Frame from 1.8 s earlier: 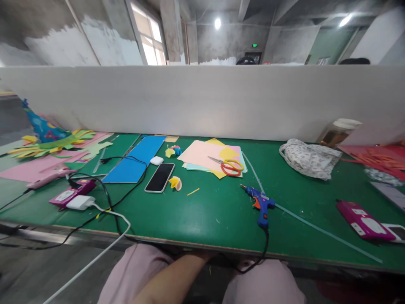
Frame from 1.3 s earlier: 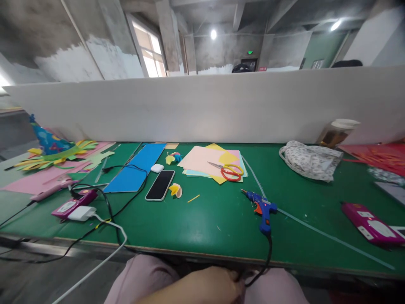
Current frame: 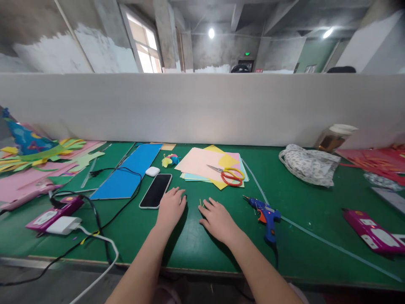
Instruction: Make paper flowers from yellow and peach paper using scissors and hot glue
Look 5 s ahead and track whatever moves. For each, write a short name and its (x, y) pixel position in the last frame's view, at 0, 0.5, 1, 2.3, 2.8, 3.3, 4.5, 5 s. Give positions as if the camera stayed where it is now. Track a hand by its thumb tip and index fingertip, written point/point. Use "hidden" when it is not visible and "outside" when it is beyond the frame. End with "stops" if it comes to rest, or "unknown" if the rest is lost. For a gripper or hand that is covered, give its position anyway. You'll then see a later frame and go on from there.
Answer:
yellow and peach paper flower: (175, 197) (177, 198) (193, 201) (194, 200) (194, 200) (194, 200) (194, 202) (195, 203)
thin yellow paper strip: (200, 202) (200, 202) (210, 210) hidden (210, 208) stops
left hand: (184, 195)/(184, 191) (179, 198)/(182, 188) (194, 202)/(198, 190) unknown
right hand: (200, 221)/(198, 207) (204, 227)/(203, 211) (212, 217)/(209, 208) unknown

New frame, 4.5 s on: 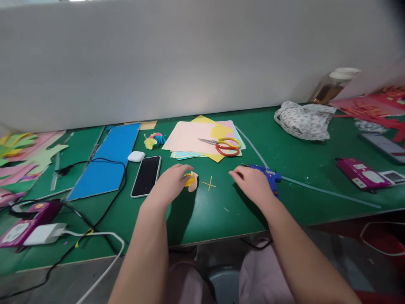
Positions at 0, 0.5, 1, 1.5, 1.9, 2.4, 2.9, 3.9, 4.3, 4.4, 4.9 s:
thin yellow paper strip: (208, 184) (208, 184) (206, 181) (212, 178) (214, 176) (214, 174) (219, 169) (221, 174) (222, 174) (222, 174) hidden
thin yellow paper strip: (210, 182) (210, 182) hidden hidden hidden (228, 163) hidden hidden hidden hidden hidden
left hand: (190, 175)/(195, 171) (195, 173)/(199, 170) (197, 170)/(202, 169) (210, 179)/(215, 174) (210, 176)/(215, 177) (212, 179)/(213, 179) (219, 171)/(220, 171) (220, 176)/(221, 178) (223, 177)/(222, 179) (223, 177)/(223, 179) (225, 180)/(225, 184)
right hand: (231, 173)/(233, 178) (209, 187)/(213, 173) (210, 184)/(209, 182) (213, 179)/(213, 181) (214, 177)/(213, 179) (222, 171)/(218, 164) (219, 178)/(215, 161) (223, 174)/(219, 175) stops

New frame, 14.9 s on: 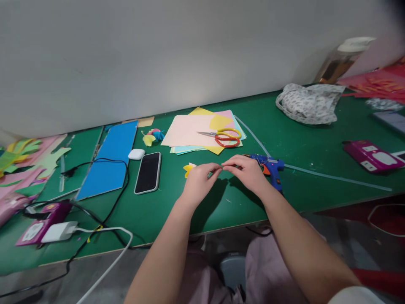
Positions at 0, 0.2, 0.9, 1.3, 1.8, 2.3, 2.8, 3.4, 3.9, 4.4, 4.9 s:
thin yellow paper strip: (222, 167) (224, 168) (221, 169) (221, 166) (215, 167) (218, 170) (217, 169) (214, 169) stops
left hand: (221, 171)/(223, 171) (224, 172)/(225, 175) (221, 171)/(223, 172) (219, 169)/(219, 170) (215, 169)/(215, 171) (218, 171)/(217, 175) (217, 170)/(216, 174) (221, 174)/(220, 177) (206, 170)/(206, 170) (208, 177)/(209, 177) (209, 177)/(210, 177)
right hand: (224, 167)/(222, 168) (224, 167)/(225, 168) (221, 170)/(223, 165) (224, 166)/(223, 169) (228, 161)/(228, 165) (224, 169)/(222, 157) (226, 166)/(225, 155) (232, 157)/(230, 155) (232, 157)/(229, 158) (222, 174)/(212, 164) (221, 176)/(209, 165)

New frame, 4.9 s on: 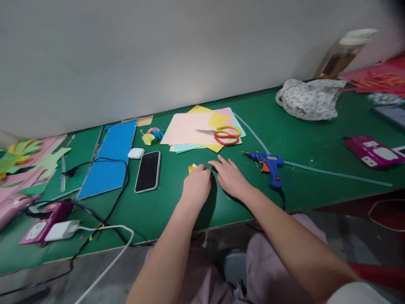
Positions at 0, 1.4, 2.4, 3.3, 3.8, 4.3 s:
thin yellow paper strip: (211, 167) (214, 162) (223, 169) stops
left hand: (209, 175)/(210, 175) (213, 159)/(213, 158) (220, 171)/(217, 146) (221, 173)/(222, 151) stops
right hand: (221, 174)/(208, 163) (213, 162)/(211, 162) (224, 165)/(223, 170) (223, 171)/(223, 173) stops

